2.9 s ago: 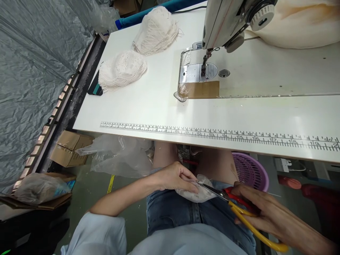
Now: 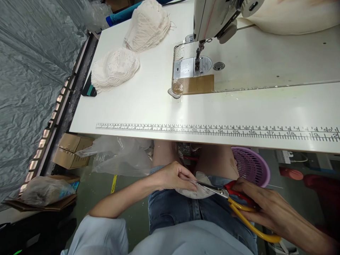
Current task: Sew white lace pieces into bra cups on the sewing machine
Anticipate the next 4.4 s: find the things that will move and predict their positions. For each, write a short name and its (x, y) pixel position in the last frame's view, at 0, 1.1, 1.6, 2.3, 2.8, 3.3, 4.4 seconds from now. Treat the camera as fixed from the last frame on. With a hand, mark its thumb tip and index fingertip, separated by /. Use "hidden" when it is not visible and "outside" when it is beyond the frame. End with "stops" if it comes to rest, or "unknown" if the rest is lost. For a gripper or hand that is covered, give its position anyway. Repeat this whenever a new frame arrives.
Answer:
red and yellow handled scissors: (230, 196) (232, 193) (257, 169) (328, 104) stops
sewn white lace bra cup: (197, 187) (197, 186) (193, 183) (188, 186) (188, 188) (191, 184) (191, 185)
left hand: (201, 192)/(200, 184) (203, 191)/(201, 184) (196, 190)/(197, 182) (193, 189)/(195, 183) (191, 192)/(193, 187) (187, 193)/(191, 187) (191, 189)/(194, 185)

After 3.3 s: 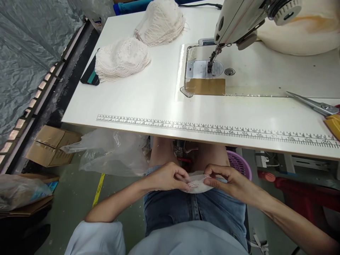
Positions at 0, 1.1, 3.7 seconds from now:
red and yellow handled scissors: (330, 113) (330, 113) (248, 198)
sewn white lace bra cup: (197, 183) (198, 184) (210, 192)
left hand: (194, 192)/(195, 186) (198, 188)/(199, 185) (212, 197)/(207, 190)
right hand: (204, 180)/(207, 184) (199, 183)/(202, 185) (252, 216)/(248, 193)

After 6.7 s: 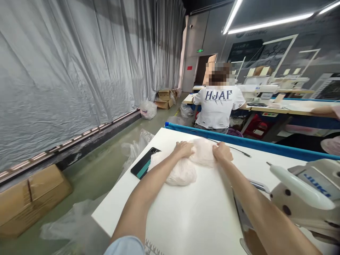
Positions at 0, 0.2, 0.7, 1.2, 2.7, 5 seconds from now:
sewn white lace bra cup: (202, 152) (196, 152) (202, 153) stops
white lace piece: hidden hidden (180, 174) (183, 178) outside outside
white lace piece: hidden hidden hidden (187, 177) hidden outside
left hand: (194, 150)/(193, 146) (187, 161)/(189, 155) (179, 171)/(180, 174) (185, 182)/(186, 181) outside outside
right hand: (213, 142)/(216, 142) (204, 148)/(204, 147) (198, 174)/(193, 170) (195, 177)/(188, 177) unknown

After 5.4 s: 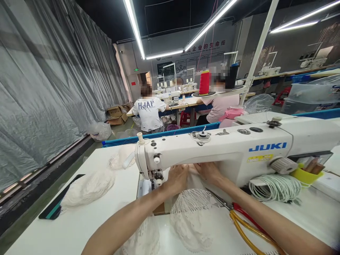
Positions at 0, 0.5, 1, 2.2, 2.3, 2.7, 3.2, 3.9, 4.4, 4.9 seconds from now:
sheer white mesh piece: hidden (196, 170) (234, 191) outside outside outside outside outside outside outside
left hand: (187, 176)/(189, 169) (191, 176)/(191, 170) (192, 174)/(193, 168) outside outside outside unknown
right hand: (191, 162)/(192, 159) (200, 171)/(198, 169) (249, 183)/(258, 201) outside outside outside outside outside outside outside

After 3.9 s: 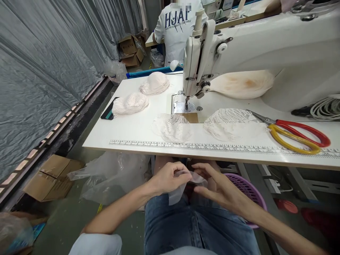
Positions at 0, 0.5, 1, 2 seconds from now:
sheer white mesh piece: (186, 184) (190, 194) (174, 167) hidden
left hand: (192, 175)/(189, 181) (188, 181)/(194, 183) (175, 145)/(176, 153) (205, 118)/(212, 116)
right hand: (198, 183)/(193, 169) (196, 175)/(201, 185) (195, 170)/(199, 176) (233, 89)/(236, 86)

